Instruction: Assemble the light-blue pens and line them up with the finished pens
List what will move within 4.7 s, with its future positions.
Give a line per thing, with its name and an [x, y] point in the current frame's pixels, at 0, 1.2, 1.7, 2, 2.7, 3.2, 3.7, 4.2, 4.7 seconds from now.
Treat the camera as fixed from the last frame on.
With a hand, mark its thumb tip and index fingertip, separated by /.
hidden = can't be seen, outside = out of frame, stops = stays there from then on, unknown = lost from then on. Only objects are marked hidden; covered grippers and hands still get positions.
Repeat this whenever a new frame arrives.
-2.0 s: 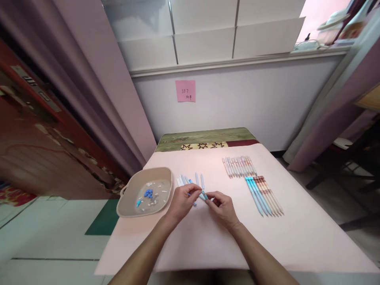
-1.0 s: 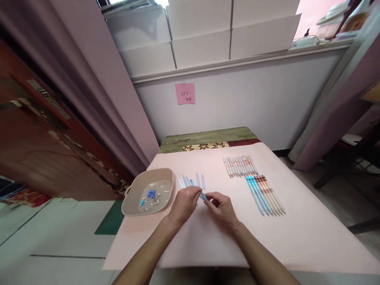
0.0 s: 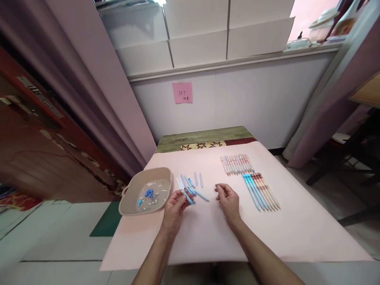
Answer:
light-blue pen upper barrel: [187, 197] [175, 207] [184, 210] [187, 212] [192, 213] [191, 218] [189, 216] [190, 219] [192, 220]
white pen refill: hidden hidden [199, 196] [196, 201] [196, 205] [194, 206] [190, 200] [194, 202] [196, 204]
pale-blue pen lower barrel: [202, 196] [202, 196] [202, 196] [202, 196] hidden hidden [202, 191] [200, 182] [198, 188]
left hand: [186, 196]/[187, 192] [173, 206]/[177, 202] [184, 206]/[186, 205] [187, 210]/[189, 207] [192, 214]/[195, 211] [193, 209]/[197, 211] [190, 207]/[193, 208] [193, 209]/[196, 211] [195, 210]/[198, 214]
right hand: [218, 188]/[215, 188] [189, 197]/[190, 199] [207, 197]/[204, 194] [210, 196]/[205, 196] [203, 201]/[196, 202] [194, 195]/[196, 197] [209, 196]/[209, 197] [205, 173]/[205, 176] [198, 179]/[201, 182]

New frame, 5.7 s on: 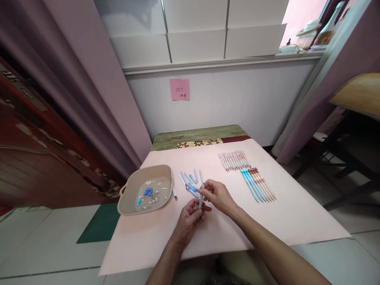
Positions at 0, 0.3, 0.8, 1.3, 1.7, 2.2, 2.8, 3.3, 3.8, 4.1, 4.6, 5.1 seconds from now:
light-blue pen upper barrel: [199, 214] [200, 214] [201, 213] [213, 219] [214, 218] [214, 218] [198, 194] [196, 193] [204, 192] [213, 192] [217, 175] [202, 180]
pale-blue pen lower barrel: [201, 197] [202, 199] [202, 196] [214, 197] [213, 198] [213, 197] [218, 194] [216, 202] [215, 205] [222, 205] [223, 191] [211, 194]
left hand: [203, 209]/[204, 205] [202, 207]/[203, 203] [202, 202]/[206, 206] [213, 203]/[216, 203] [210, 201]/[218, 209] [214, 202]/[219, 209] [203, 199]/[201, 197] [204, 196]/[202, 194] [212, 198]/[209, 197] [221, 197]/[218, 199] [212, 194]/[211, 194] [138, 186]/[139, 186]
right hand: [200, 190]/[203, 193] [199, 193]/[207, 195] [201, 191]/[197, 189] [206, 198]/[216, 198] [216, 194]/[211, 196] [215, 195]/[209, 194] [220, 195]/[220, 192] [216, 206]/[215, 203] [217, 208]/[214, 212] [221, 209]/[222, 210] [221, 187]/[219, 189] [209, 190]/[208, 192]

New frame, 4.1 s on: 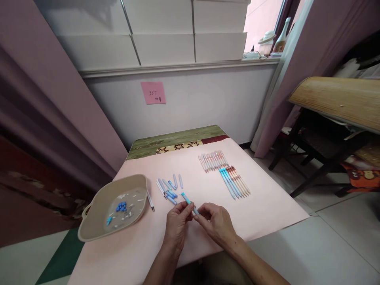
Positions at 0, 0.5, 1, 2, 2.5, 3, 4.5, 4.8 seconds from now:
light-blue pen upper barrel: [187, 199] [191, 181] [177, 188] [178, 186] [182, 187] [217, 182] [219, 178] [219, 178]
pale-blue pen lower barrel: [196, 212] [197, 198] [187, 202] [190, 200] [191, 200] [222, 192] stops
turquoise pen clicker cap: [109, 220] [109, 220] [109, 220] [170, 177] [177, 179] [213, 175] [215, 171] [215, 171]
left hand: [195, 204]/[193, 206] [186, 202]/[187, 202] [103, 206]/[105, 206] [171, 177]/[169, 175] [177, 177]/[175, 176] [215, 175]/[213, 175] [128, 209]/[130, 211] [124, 207]/[125, 208]
right hand: [196, 217]/[197, 218] [195, 193]/[195, 195] [185, 198]/[185, 200] [187, 198]/[187, 200] [188, 199]/[188, 199] [225, 194]/[225, 196] [186, 193]/[184, 197] [186, 197]/[185, 196]

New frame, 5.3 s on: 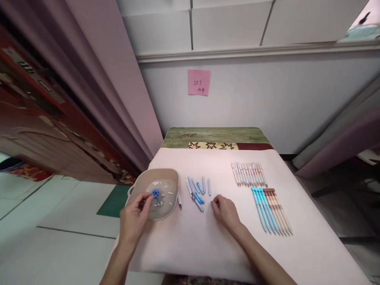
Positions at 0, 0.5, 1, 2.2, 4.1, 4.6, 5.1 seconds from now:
small white plastic rod: [214, 201] [218, 200] [226, 198] [213, 200] hidden hidden hidden
blue pen upper barrel: [200, 199] [204, 196] [209, 192] [217, 204] [208, 209] [207, 207] [205, 210]
left hand: [156, 198]/[156, 198] [200, 202]/[204, 205] [210, 195]/[211, 194] [212, 202]/[212, 200] [148, 186]/[151, 185] [153, 190]/[156, 190] unknown
right hand: [215, 202]/[215, 206] [223, 202]/[217, 200] [225, 198]/[225, 199] [220, 208]/[217, 200] [207, 215]/[206, 212] [206, 211]/[207, 207] [204, 216]/[204, 211]

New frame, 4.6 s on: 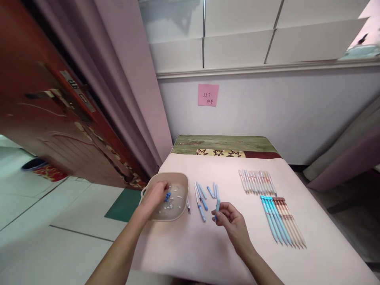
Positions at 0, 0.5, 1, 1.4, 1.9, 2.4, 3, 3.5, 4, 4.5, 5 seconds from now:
blue pen upper barrel: [217, 209] [215, 212] [217, 212] [216, 208] [220, 209] [220, 210] [197, 204] [184, 209] [160, 209] [141, 197] [151, 186]
right hand: [217, 211]/[217, 209] [215, 216]/[214, 212] [217, 215]/[215, 212] [218, 215]/[215, 211] [221, 216]/[218, 212] [222, 219]/[221, 216] [225, 213]/[224, 216] [220, 213]/[218, 217] [213, 210]/[210, 212] [216, 215]/[213, 217] [216, 216]/[213, 218]

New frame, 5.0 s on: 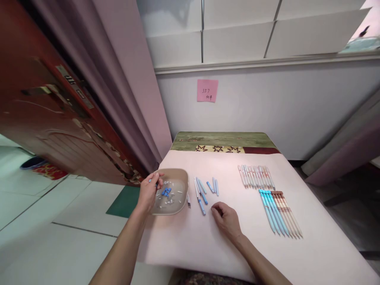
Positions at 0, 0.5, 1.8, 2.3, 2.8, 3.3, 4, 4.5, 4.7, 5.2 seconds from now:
blue pen upper barrel: [151, 181] [171, 208] [186, 211] [189, 220] [184, 224] [185, 225] [185, 206] [194, 178] [200, 179] [207, 175]
pale-blue pen lower barrel: [217, 188] [217, 188] [225, 191] [215, 196] [193, 189] [191, 192] [212, 197] [227, 199] [237, 195] [235, 196]
white pen refill: [188, 199] [188, 199] [188, 199] [188, 199] [188, 199] [194, 198] [201, 195] [208, 175] [214, 176] [220, 173]
left hand: [161, 174]/[164, 175] [184, 199]/[184, 201] [201, 207]/[198, 205] [204, 216]/[203, 217] [198, 219]/[197, 220] [199, 220]/[198, 222] [201, 201]/[199, 200] [210, 172]/[206, 175] [216, 172]/[212, 176] [222, 170]/[218, 174]
right hand: [215, 209]/[213, 212] [221, 191]/[220, 194] [226, 196]/[228, 202] [217, 203]/[215, 204] [196, 195]/[196, 195] [194, 197]/[196, 194] [207, 202]/[207, 207] [228, 196]/[223, 201] [238, 194]/[237, 196] [241, 200]/[241, 200]

